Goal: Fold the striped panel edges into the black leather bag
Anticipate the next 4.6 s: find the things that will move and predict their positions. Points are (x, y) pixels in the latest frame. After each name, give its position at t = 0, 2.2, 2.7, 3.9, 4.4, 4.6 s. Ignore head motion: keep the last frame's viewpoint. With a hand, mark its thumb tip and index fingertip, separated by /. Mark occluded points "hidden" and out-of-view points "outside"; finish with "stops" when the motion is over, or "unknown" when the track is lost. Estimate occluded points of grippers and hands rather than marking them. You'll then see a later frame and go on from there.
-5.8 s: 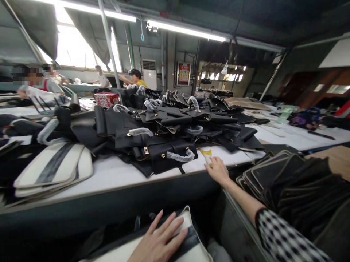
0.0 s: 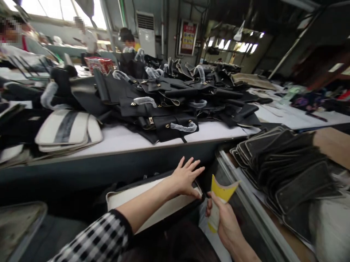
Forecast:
yellow notched scraper tool: (220, 198) hidden hidden (195, 165) (196, 169) (196, 171)
black leather bag with striped panel: (153, 204) (174, 183) (173, 186) (176, 184) stops
left hand: (200, 197)/(204, 168) (186, 163)/(186, 161) (188, 165)/(188, 164) (188, 167)/(185, 171) stops

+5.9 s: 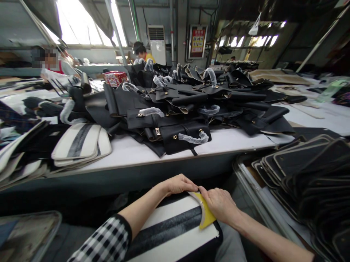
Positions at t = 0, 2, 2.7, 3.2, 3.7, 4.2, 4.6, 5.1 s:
yellow notched scraper tool: (208, 210) (133, 204) (112, 214) (113, 217) (113, 219) (118, 217) (122, 219) (126, 222)
black leather bag with striped panel: (171, 228) (144, 235) (140, 237) (130, 239) (126, 242) (132, 240) (140, 236) (133, 241)
left hand: (199, 191)/(200, 192) (114, 219)/(128, 217) (113, 220)/(119, 216) (83, 234)/(97, 222) (100, 235)/(105, 232) (103, 232)/(107, 238) (104, 236)/(109, 244) (87, 226)/(114, 216)
right hand: (202, 193)/(201, 193) (114, 199)/(132, 201) (85, 226)/(111, 211) (84, 227)/(109, 213) (83, 231)/(110, 213) (88, 230)/(113, 213) (93, 230)/(119, 215) (105, 219)/(126, 216)

